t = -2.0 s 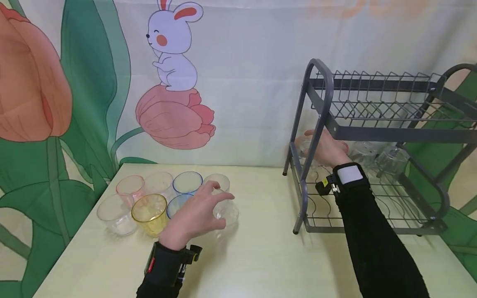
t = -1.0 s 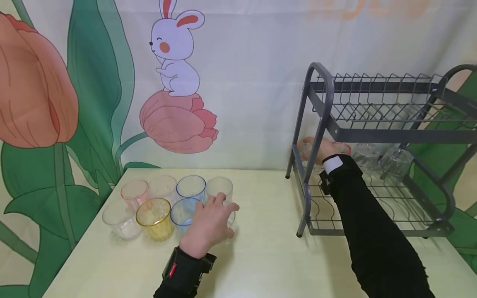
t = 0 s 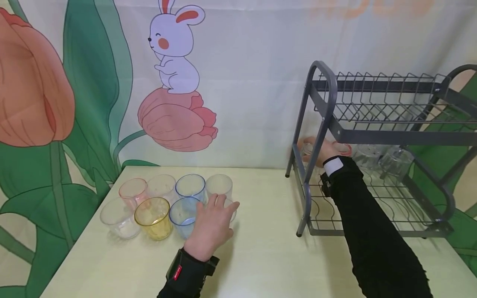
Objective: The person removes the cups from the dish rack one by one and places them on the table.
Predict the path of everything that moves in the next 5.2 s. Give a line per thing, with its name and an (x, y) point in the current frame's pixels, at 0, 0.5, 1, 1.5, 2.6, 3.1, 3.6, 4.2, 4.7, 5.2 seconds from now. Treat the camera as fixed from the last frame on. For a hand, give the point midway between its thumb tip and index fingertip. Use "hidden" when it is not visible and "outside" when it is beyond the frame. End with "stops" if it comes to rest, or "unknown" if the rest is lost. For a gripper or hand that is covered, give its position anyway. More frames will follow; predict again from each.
large clear glass: (311, 154) (312, 154) (316, 157) (341, 172) (304, 210) (288, 212) (285, 225) (263, 232) (218, 229) (172, 237)
right hand: (291, 150) (290, 152) (301, 144) (334, 160) (307, 195) (291, 200) (285, 212) (275, 228) (308, 198) (318, 164)

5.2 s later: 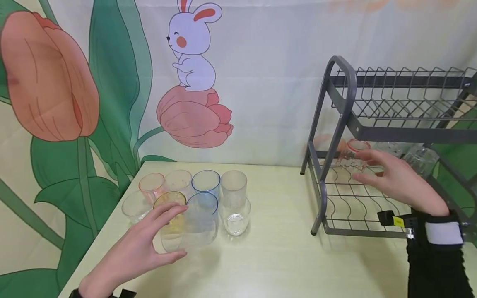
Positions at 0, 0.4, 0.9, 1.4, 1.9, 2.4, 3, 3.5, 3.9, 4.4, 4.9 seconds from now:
large clear glass: (189, 229) (159, 235) (142, 239) (130, 242) stops
pink glass with red rim: (356, 154) (356, 154) (349, 153) (347, 153) (347, 153) (345, 152) (343, 152) (349, 157) (366, 165) (372, 184) (355, 182)
left hand: (187, 221) (163, 223) (151, 223) (142, 225) (144, 223) (144, 219) (144, 213) (177, 206) (207, 203) (238, 196) (268, 190)
right hand: (334, 162) (327, 152) (324, 150) (328, 147) (330, 149) (328, 148) (323, 150) (327, 156) (349, 156) (363, 172) (350, 172)

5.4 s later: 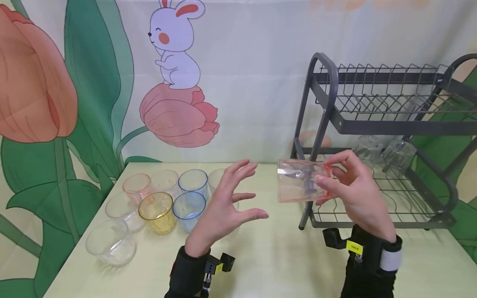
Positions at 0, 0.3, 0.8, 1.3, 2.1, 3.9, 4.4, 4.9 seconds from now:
pink glass with red rim: (304, 181) (291, 187) (281, 190) (275, 189) (274, 192) (171, 240) (161, 246) (156, 247)
left hand: (254, 185) (253, 185) (256, 189) (252, 188) (251, 191) (168, 232) (164, 235) (161, 235)
right hand: (306, 169) (295, 173) (286, 175) (281, 176) (290, 170) (348, 137) (343, 147) (341, 147)

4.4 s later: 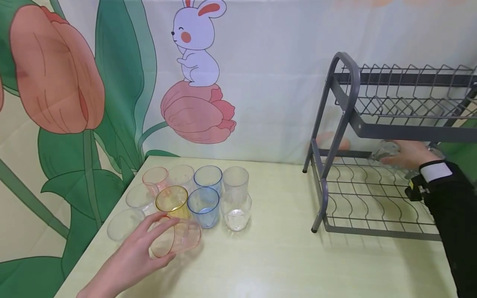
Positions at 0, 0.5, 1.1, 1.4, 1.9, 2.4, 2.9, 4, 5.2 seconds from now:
pink glass with red rim: (177, 237) (172, 237) (169, 237) (168, 236) (166, 233) stops
clear faceted tumbler: (387, 154) (389, 153) (389, 155) (389, 155) (390, 157) (390, 157) (385, 156) (392, 170) (353, 191)
left hand: (179, 226) (177, 226) (176, 224) (176, 220) (178, 217) (181, 216) (178, 224) (213, 198) (277, 192)
right hand: (362, 150) (360, 149) (360, 149) (358, 149) (359, 150) (359, 149) (361, 144) (377, 154) (344, 181)

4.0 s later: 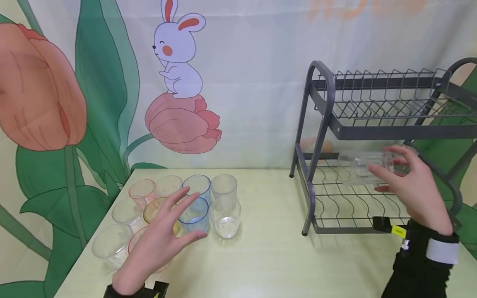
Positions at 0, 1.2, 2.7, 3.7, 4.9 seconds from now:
clear faceted tumbler: (365, 168) (328, 194) (292, 202) (284, 200) (210, 221)
left hand: (202, 207) (265, 196) (268, 199) (261, 199) (208, 216)
right hand: (357, 154) (327, 182) (297, 193) (331, 178) (350, 152)

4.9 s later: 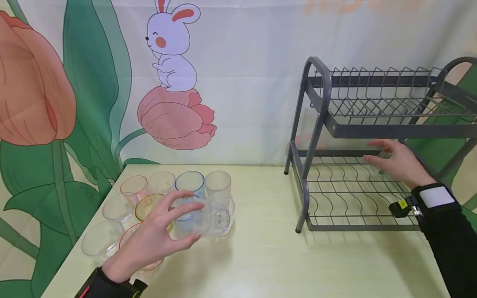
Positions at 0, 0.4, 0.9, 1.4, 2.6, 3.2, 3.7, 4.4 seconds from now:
clear faceted tumbler: (203, 219) (194, 227) (186, 238) (180, 245) stops
small clear faceted glass: (390, 157) (390, 157) (388, 157) (390, 158) (393, 159) (394, 161) (390, 160) (400, 168)
left hand: (201, 213) (197, 220) (193, 229) (191, 237) (192, 238) (192, 237) (198, 245) (208, 233)
right hand: (345, 150) (349, 147) (358, 149) (362, 150) (368, 153) (369, 154) (367, 148) (381, 155)

